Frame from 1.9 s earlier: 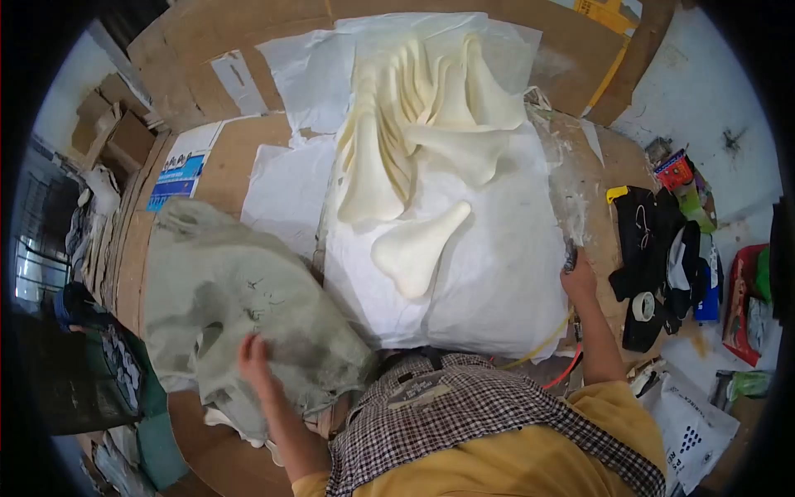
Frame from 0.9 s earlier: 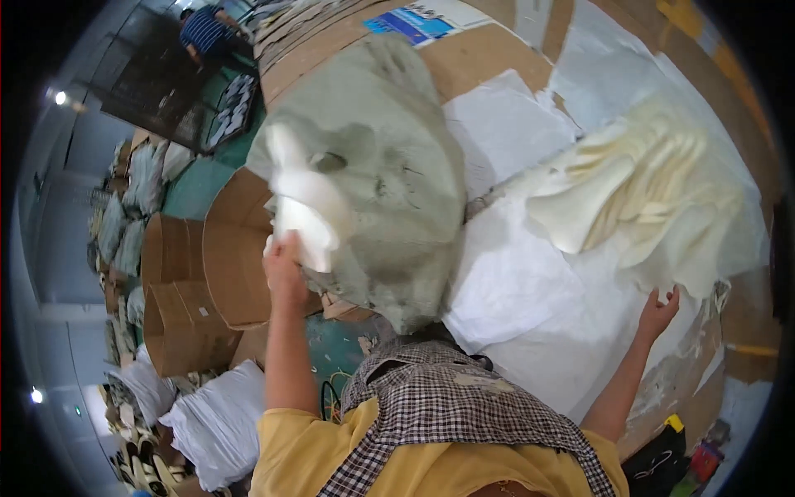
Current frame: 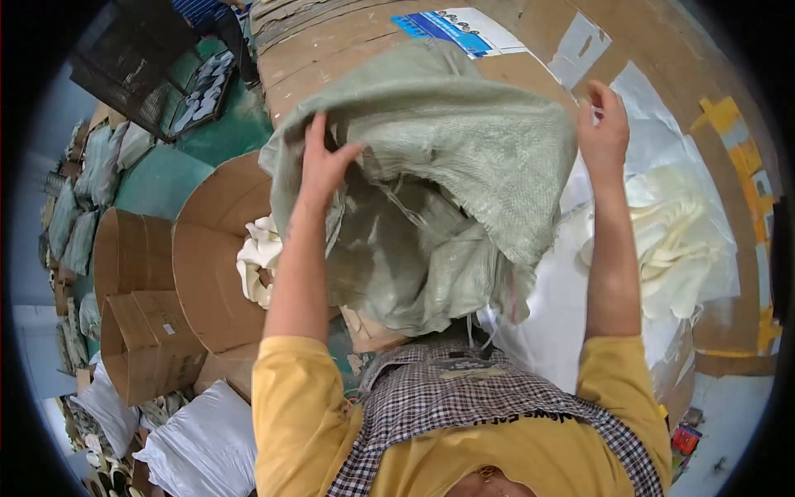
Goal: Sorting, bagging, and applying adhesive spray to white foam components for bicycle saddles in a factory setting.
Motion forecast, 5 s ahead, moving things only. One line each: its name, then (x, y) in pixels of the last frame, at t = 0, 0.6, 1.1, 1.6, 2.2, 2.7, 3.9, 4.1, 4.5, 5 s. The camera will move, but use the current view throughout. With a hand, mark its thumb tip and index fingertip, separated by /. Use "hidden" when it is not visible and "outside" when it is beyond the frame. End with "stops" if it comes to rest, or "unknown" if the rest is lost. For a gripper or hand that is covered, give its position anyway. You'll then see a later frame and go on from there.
green woven sack: (422, 186) (417, 165) (410, 163) (448, 168) (411, 157) (413, 181) (364, 165) (366, 157) (369, 139) (428, 157)
white foam saddle pad: hidden hidden hidden (471, 135) (595, 263) (608, 213) hidden hidden hidden hidden
left hand: (360, 146)/(333, 112) (424, 150)/(432, 142) (349, 116)/(343, 104) (374, 168)/(377, 162) (289, 225)/(296, 212) (400, 244)/(396, 231) (316, 158)/(314, 161) (343, 173)/(323, 169) (322, 164)/(325, 157) (312, 258)/(295, 213)
right hand: (575, 106)/(577, 93) (460, 148)/(460, 146) (417, 186)/(413, 179) (473, 151)/(467, 130) (636, 254)/(643, 234) (553, 215)/(555, 195) (367, 186)/(369, 181) (351, 180)/(353, 174) (303, 162)/(303, 162) (337, 86)/(320, 75)

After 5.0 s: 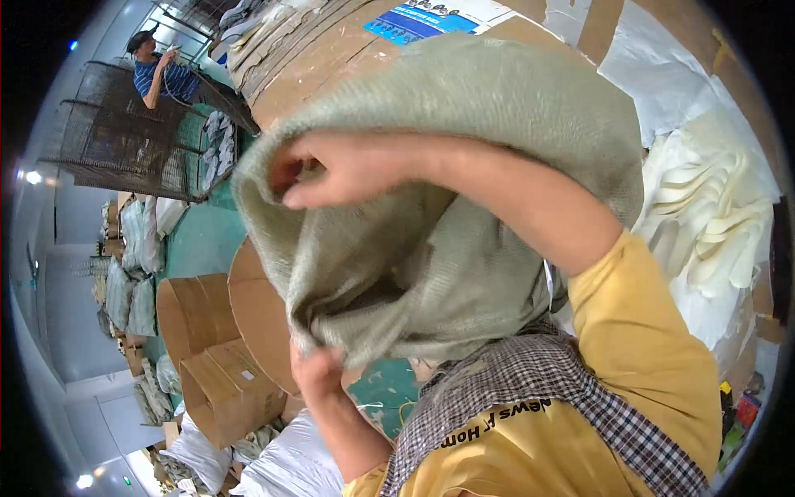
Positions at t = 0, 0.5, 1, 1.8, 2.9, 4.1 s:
green woven sack: (435, 205) (489, 205) (477, 201) (447, 183) (455, 165) (475, 144)
short stack of foam saddle pads: hidden hidden hidden (494, 186) (494, 186) (539, 157)
left hand: (341, 353)/(317, 305) (405, 331)/(387, 307) (367, 243)/(359, 235) (353, 155)/(359, 156) (464, 166)/(471, 171) (508, 149)/(520, 118)
right hand: (292, 205)/(276, 187) (482, 295)/(474, 286) (459, 287)/(453, 277) (448, 124)/(455, 106) (489, 219)/(493, 219) (569, 132)/(570, 124)

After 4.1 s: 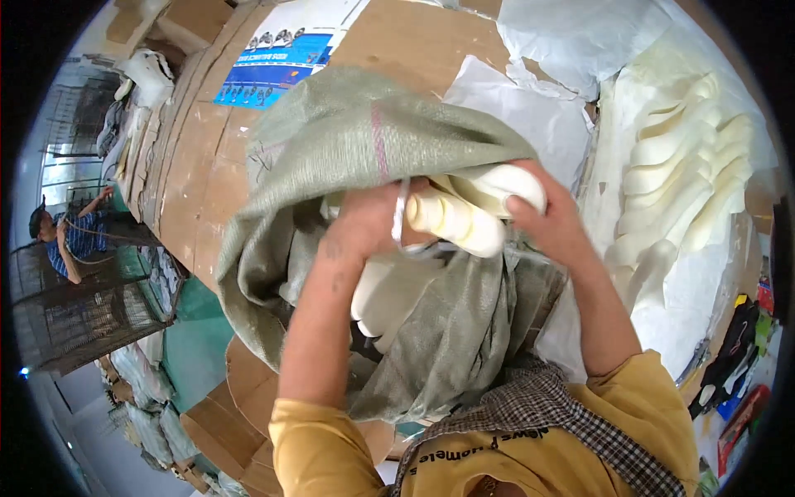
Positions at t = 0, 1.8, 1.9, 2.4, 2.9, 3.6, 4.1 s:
green woven sack: (385, 236) (467, 314) (467, 314) (417, 310) (389, 278) (402, 278) (411, 276)
short stack of foam saddle pads: (470, 206) (714, 286) stops
left hand: (427, 234)/(427, 179) (658, 319)/(655, 295) (621, 312)/(622, 295) (501, 352)/(493, 342) (474, 356)/(470, 351) (451, 357)/(446, 346) (472, 365)/(479, 366)
right hand: (503, 204)/(500, 176) (738, 261)/(744, 247) (741, 278)/(748, 263) (437, 389)/(419, 378) (457, 297)/(450, 290) (496, 302)/(484, 283) (510, 316)/(511, 309)

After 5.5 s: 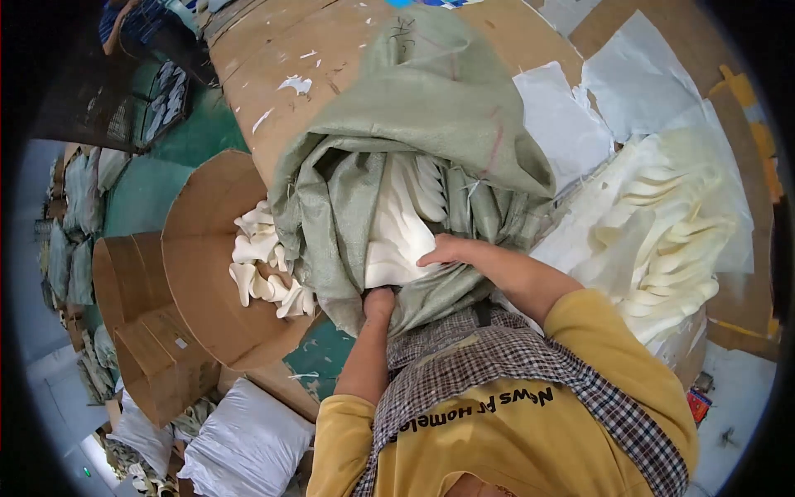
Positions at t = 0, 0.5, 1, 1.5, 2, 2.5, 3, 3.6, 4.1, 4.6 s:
green woven sack: (410, 168) (399, 173) (370, 181) (361, 185) (370, 187) (358, 158) stops
thick stack of foam saddle pads: (404, 221) (378, 230) (330, 231) (285, 226) (268, 224) (271, 216) (256, 207) (211, 156) (640, 270) hidden
left hand: (388, 287)/(384, 291) (395, 302)/(384, 294) (375, 301)/(376, 294) (302, 274)/(296, 285) (279, 263)/(263, 258) (274, 248)/(257, 248) (272, 244)/(257, 242) (168, 199)/(136, 190) (691, 143)/(708, 96) unknown
right hand: (420, 265)/(429, 254) (406, 272)/(405, 248) (345, 260)/(367, 248) (348, 205)/(361, 208) (410, 200)/(409, 186) (337, 191)/(320, 193) (301, 180)/(268, 152) (267, 174)/(266, 111) (597, 453)/(720, 403) unknown

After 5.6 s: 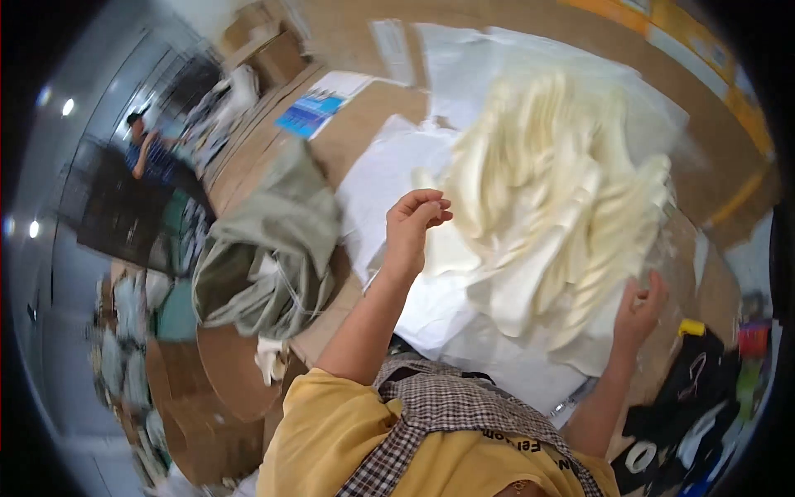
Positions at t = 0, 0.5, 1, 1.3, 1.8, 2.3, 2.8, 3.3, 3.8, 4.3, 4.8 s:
green woven sack: (271, 248) (271, 248) (271, 248) (272, 266) (273, 225) (281, 238) (273, 242) (289, 237) stops
long stack of foam saddle pads: hidden hidden (287, 252) (287, 252) (289, 236) (291, 220) (301, 241) (264, 272) (244, 286) (156, 228) (341, 148)
white foam saddle pad: hidden (239, 273) (249, 274) (267, 266) stops
left hand: (436, 206)/(441, 197) (261, 298)/(263, 293) (259, 312)/(258, 303) (247, 281)/(246, 271) (253, 210)/(256, 207) (262, 203)/(258, 202) (286, 231)/(280, 235) (224, 279)/(224, 271) (228, 293)/(219, 290) (221, 213)/(215, 192) (313, 150)/(326, 104)
right hand: (633, 283)/(648, 271) (353, 269)/(346, 262) (272, 284)/(266, 270) (293, 237)/(292, 230) (296, 204)/(291, 203) (329, 204)/(331, 201) (295, 194)/(301, 193) (284, 244)/(292, 248) (263, 280)/(253, 270) (159, 272)/(142, 238) (319, 257)/(337, 216)

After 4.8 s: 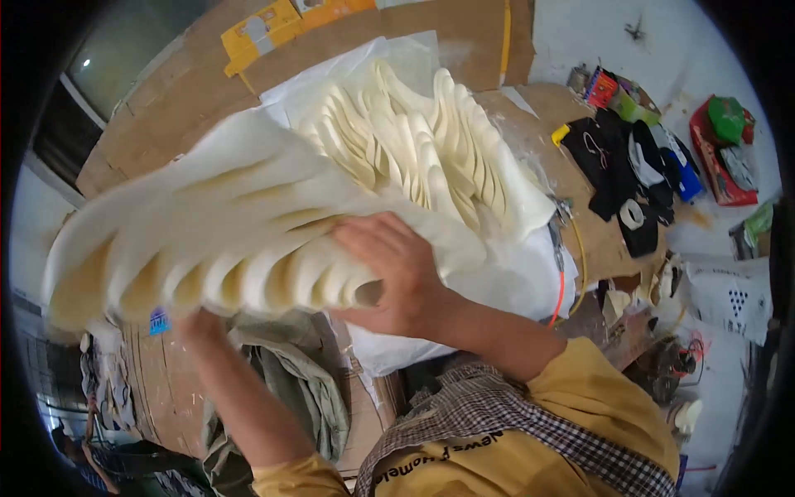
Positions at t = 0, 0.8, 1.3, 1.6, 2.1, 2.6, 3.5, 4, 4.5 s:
green woven sack: (283, 385) (283, 385) (283, 385) (283, 385) (272, 402) (261, 426) (276, 414) (284, 430) (206, 465)
long stack of foam saddle pads: (255, 236) (421, 220) (414, 213) (394, 211) stops
white foam saddle pad: (265, 440) (265, 440) (265, 440) (265, 440) (265, 440) (231, 409) (391, 281) (352, 279) hidden
left hand: (242, 242)/(219, 200) (385, 190)/(347, 182) (319, 297)/(307, 289) (266, 426)/(260, 424) (364, 429)/(346, 420) (318, 460)/(314, 456) (363, 433)/(360, 420) (316, 493)/outside (282, 483)/outside
right hand: (339, 312)/(334, 244) (456, 238)/(468, 208) (454, 249)/(470, 201) (453, 229)/(460, 190) (286, 415)/(278, 405) (223, 386)/(213, 378) (363, 230)/(350, 213) (274, 352)/(241, 329) (122, 444)/(104, 420)

